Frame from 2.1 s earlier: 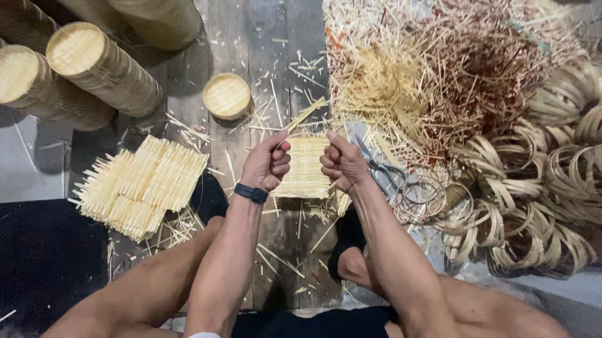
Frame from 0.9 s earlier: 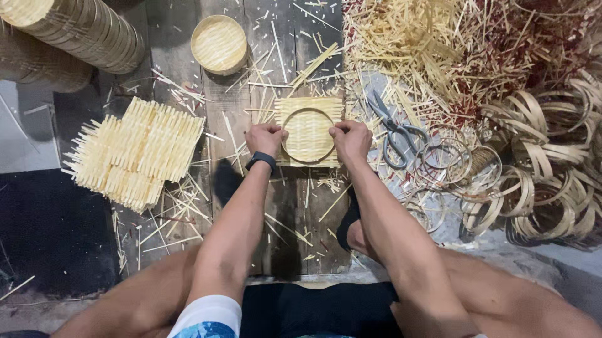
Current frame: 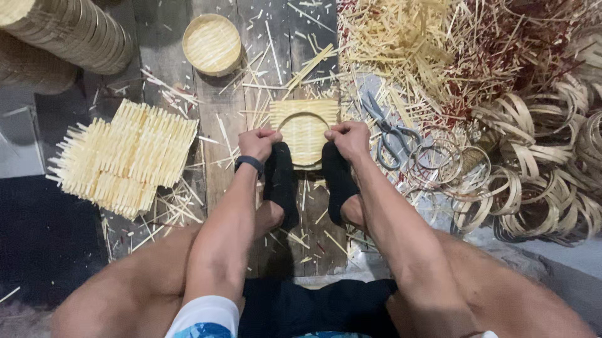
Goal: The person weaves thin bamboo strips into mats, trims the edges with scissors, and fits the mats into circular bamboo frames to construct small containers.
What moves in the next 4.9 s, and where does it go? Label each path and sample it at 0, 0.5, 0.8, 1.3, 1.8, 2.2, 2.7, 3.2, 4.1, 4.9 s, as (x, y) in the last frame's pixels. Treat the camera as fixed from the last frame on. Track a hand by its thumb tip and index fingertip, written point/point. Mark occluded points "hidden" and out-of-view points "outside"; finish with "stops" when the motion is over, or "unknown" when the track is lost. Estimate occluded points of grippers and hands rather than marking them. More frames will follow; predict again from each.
woven bamboo mat: (305, 133) (314, 128) (315, 132) (312, 135) (310, 142) (307, 138) (305, 138) (325, 143) hidden hidden
thin bamboo ring: (305, 139) (311, 135) (311, 139) (309, 140) (310, 144) (307, 141) (304, 139) (322, 141) (329, 129) (320, 128)
large metal scissors: (388, 132) (388, 132) (388, 132) (388, 132) (388, 132) (388, 132) (388, 132) (388, 132) (384, 142) (375, 148)
left hand: (279, 136)/(273, 135) (297, 115)/(292, 107) (309, 110)/(309, 108) (307, 111)/(303, 112) (303, 115)/(302, 116) (282, 124)/(276, 126) (281, 132)/(279, 131) (310, 158)/(318, 154) (333, 148)/(337, 113) (307, 140)/(326, 120)
right hand: (328, 134)/(334, 130) (310, 146)/(312, 165) (304, 162)/(305, 173) (328, 134)/(331, 139) (324, 120)/(331, 132) (291, 114)/(303, 116) (331, 81)/(332, 87) (403, 155)/(404, 154) (376, 161)/(380, 156) (365, 156)/(378, 166)

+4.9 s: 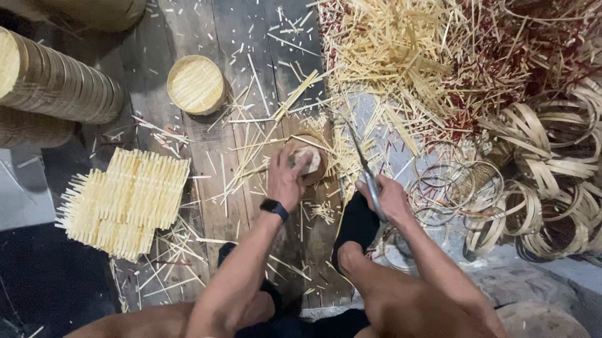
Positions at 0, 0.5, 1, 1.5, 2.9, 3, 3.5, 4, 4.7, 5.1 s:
thin bamboo ring: (307, 159) (300, 160) (302, 168) (301, 169) (298, 172) (300, 172) (303, 173) (303, 172) (305, 177) (312, 182)
round wooden mold with handle: (307, 160) (303, 162) (303, 168) (304, 168) (299, 172) (304, 174) (305, 173) (308, 173) (307, 181) (313, 185)
large metal scissors: (368, 176) (350, 161) (351, 160) (354, 159) (345, 165) (342, 162) (342, 162) (343, 160) (378, 147) (378, 147)
left hand: (295, 171)/(311, 151) (315, 174)/(298, 150) (320, 183)/(307, 155) (320, 177)/(290, 151) (314, 182)/(287, 157) (317, 185)/(295, 156) (317, 182)/(296, 153) (311, 185)/(306, 158) (294, 166)/(288, 158) (301, 170)/(294, 165)
right hand: (356, 186)/(373, 194) (362, 172)/(373, 163) (370, 167)/(379, 159) (366, 167)/(379, 159) (358, 174)/(371, 161) (350, 176)/(368, 160) (356, 171)/(369, 159) (353, 174)/(368, 158) (348, 169)/(362, 155) (329, 168)/(331, 167)

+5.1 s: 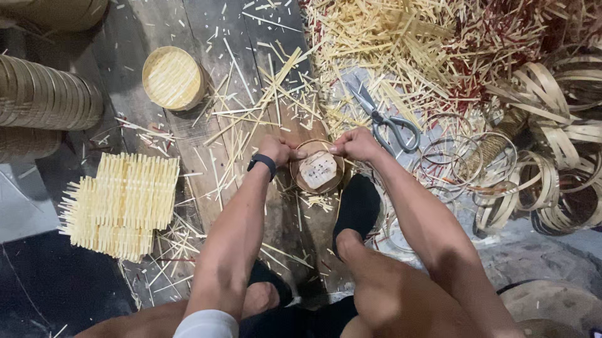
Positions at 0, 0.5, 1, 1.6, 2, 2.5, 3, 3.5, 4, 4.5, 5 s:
woven bamboo mat: hidden hidden hidden (313, 152) (297, 161) (287, 144) (177, 68) (184, 72) (175, 78) stops
thin bamboo ring: (316, 165) (314, 168) (307, 172) (312, 158) (297, 161) (287, 144) (177, 68) (184, 72) (175, 78) stops
round wooden mold with handle: (317, 169) (314, 166) (308, 171) (320, 168) (327, 166) (334, 182) (339, 180) (339, 174) (300, 150) (298, 155) (298, 155)
woven bamboo mat: hidden hidden hidden hidden hidden hidden hidden hidden (148, 182) (142, 180) (56, 168)
left hand: (303, 155)/(296, 150) (291, 165)/(300, 165) (292, 182)/(297, 178) (304, 155)/(303, 145) (275, 139)/(280, 153) (307, 166)/(307, 153) (197, 104)/(198, 89) (201, 105)/(203, 92) (288, 152)/(291, 153) (177, 192)/(164, 186) (50, 192)/(43, 184)
right hand: (332, 150)/(335, 148) (341, 166)/(341, 168) (330, 172)/(333, 176) (312, 179)/(335, 154) (337, 169)/(336, 156) (345, 186)/(342, 174) (355, 180)/(350, 172) (355, 178)/(351, 169) (334, 143)/(317, 144) (335, 163)/(333, 174) (341, 161)/(335, 166)

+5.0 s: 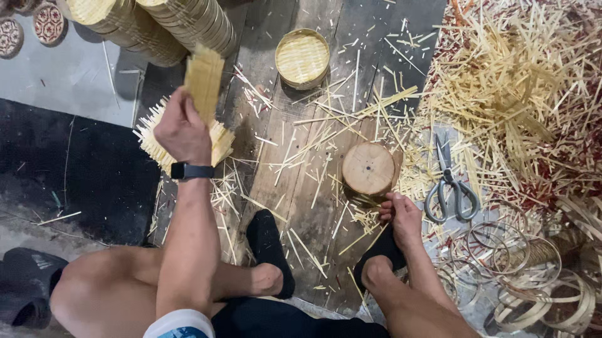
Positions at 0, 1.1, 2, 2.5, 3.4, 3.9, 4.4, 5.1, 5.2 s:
woven bamboo mat: (203, 83) (378, 174) (373, 178) stops
thin bamboo ring: hidden hidden hidden (500, 255) (463, 264) (408, 336) (373, 267) (373, 210) (369, 208)
left hand: (187, 98)/(186, 89) (377, 217)/(381, 204) (343, 167)/(327, 153) (345, 154)/(334, 141) (445, 257)/(456, 240) (407, 217)/(382, 270) (369, 176)/(364, 214) (354, 159)/(351, 172) (357, 158)/(347, 171)
right hand: (398, 194)/(387, 196) (392, 186)/(396, 182) (477, 213)/(480, 211) (497, 231)/(495, 232) (489, 251)/(474, 242) (398, 281)/(396, 264) (381, 231)/(386, 214) (425, 185)/(404, 206) (420, 181)/(403, 204)

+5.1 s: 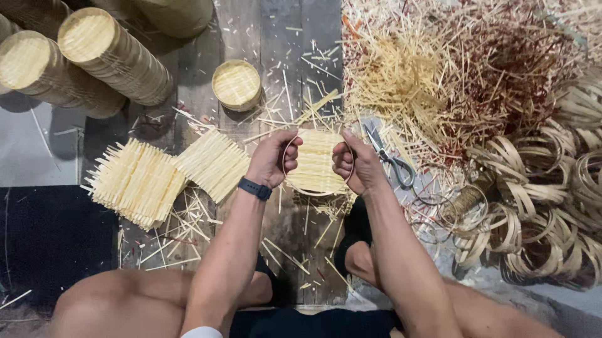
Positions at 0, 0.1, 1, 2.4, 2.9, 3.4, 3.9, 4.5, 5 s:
woven bamboo mat: (317, 161) (317, 161) (317, 161) (317, 161) (317, 161) (317, 161) (329, 151) (324, 158) (318, 166)
left hand: (293, 130)/(293, 141) (295, 130)/(290, 142) (294, 156)/(289, 152) (293, 158)/(286, 161) (293, 157)/(287, 154) (294, 161)/(288, 159) (328, 137)/(328, 134) (323, 135)/(323, 137) (322, 139)/(317, 145)
right hand: (348, 132)/(339, 153) (344, 132)/(339, 153) (338, 156)/(340, 152) (335, 162)/(340, 165) (335, 157)/(340, 154) (335, 162)/(339, 160) (313, 173)/(311, 188) (318, 176)/(315, 185) (334, 153)/(337, 160)

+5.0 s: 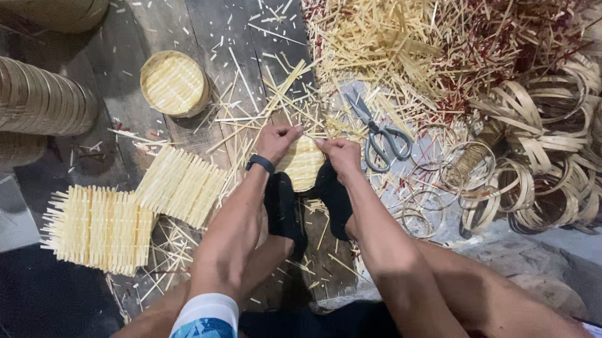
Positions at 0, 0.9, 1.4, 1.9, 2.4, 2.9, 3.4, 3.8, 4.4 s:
round wooden mold with handle: hidden (289, 161) (299, 153) (301, 158) (304, 157) (304, 161) stops
large metal scissors: (376, 132) (368, 134) (368, 145) (342, 155) (339, 150) (344, 150) (346, 150) (353, 156) (353, 155)
left hand: (300, 130)/(296, 136) (297, 176)/(281, 158) (314, 162)/(308, 139) (312, 169)/(290, 144) (317, 169)/(298, 141) (313, 174)/(296, 144) (308, 178)/(308, 146) (310, 175)/(308, 146) (307, 180)/(314, 148)
right hand: (318, 143)/(323, 150) (381, 164)/(390, 154) (371, 170)/(375, 160) (347, 169)/(364, 155) (352, 164)/(364, 150) (363, 158)/(371, 151) (363, 159)/(373, 153) (359, 171)/(379, 160) (362, 167)/(375, 156)

